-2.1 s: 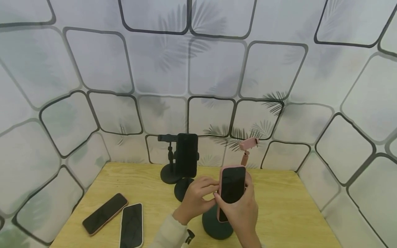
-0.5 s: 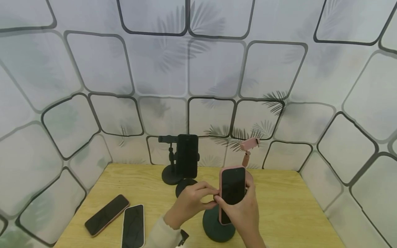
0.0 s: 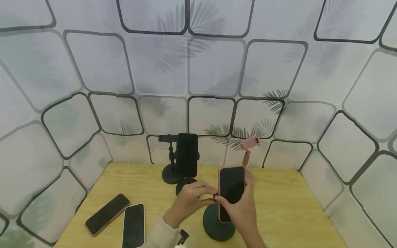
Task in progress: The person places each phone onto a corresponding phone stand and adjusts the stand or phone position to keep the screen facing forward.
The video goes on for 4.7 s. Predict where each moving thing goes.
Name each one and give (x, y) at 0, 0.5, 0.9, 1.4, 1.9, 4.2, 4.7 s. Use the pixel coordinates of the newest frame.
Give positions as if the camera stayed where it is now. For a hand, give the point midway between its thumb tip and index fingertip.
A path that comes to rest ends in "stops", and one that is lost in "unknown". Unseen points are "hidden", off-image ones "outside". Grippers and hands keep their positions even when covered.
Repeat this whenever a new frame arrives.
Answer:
phone in pink case: (231, 193) (231, 193) (230, 192) (228, 192) (227, 191) hidden (223, 163)
dark green phone stand: (216, 223) (217, 222) (218, 222) (218, 223) (217, 223) hidden (222, 194)
right hand: (228, 184) (231, 182) (231, 182) (229, 184) (228, 183) (267, 181) (230, 211)

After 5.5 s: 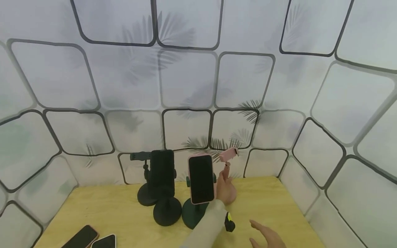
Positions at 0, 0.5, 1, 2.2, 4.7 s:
pink phone stand: (226, 172) (235, 192) (236, 225) outside outside
left hand: (228, 173) (237, 191) (238, 227) (214, 243) (202, 241)
right hand: (248, 230) (254, 218) (259, 206) (201, 228) (184, 226)

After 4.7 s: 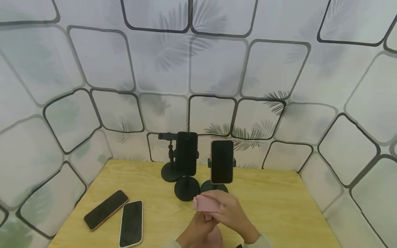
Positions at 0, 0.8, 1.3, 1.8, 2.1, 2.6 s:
left hand: (219, 218) (205, 226) (202, 227) (202, 225) (186, 213) (151, 210)
right hand: (204, 202) (197, 211) unknown

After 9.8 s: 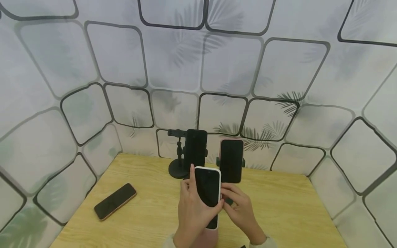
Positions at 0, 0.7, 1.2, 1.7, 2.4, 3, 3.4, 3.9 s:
left hand: (208, 182) (208, 182) (212, 187) (210, 187) (213, 189) (213, 191) (202, 187) (198, 190)

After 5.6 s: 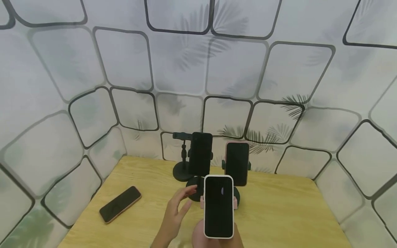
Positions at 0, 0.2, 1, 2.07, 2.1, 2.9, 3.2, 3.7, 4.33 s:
pink phone stand: hidden hidden (265, 204) (265, 189) stops
phone in white case: hidden hidden (283, 179) (281, 165) stops
small black phone stand: (184, 155) (184, 155) (184, 155) (184, 155) (184, 155) (184, 155) (184, 155) (183, 156) (173, 162)
left hand: (193, 191) (185, 188) (167, 184) (138, 189) (137, 189) (130, 196) (130, 197) (127, 200) (126, 202)

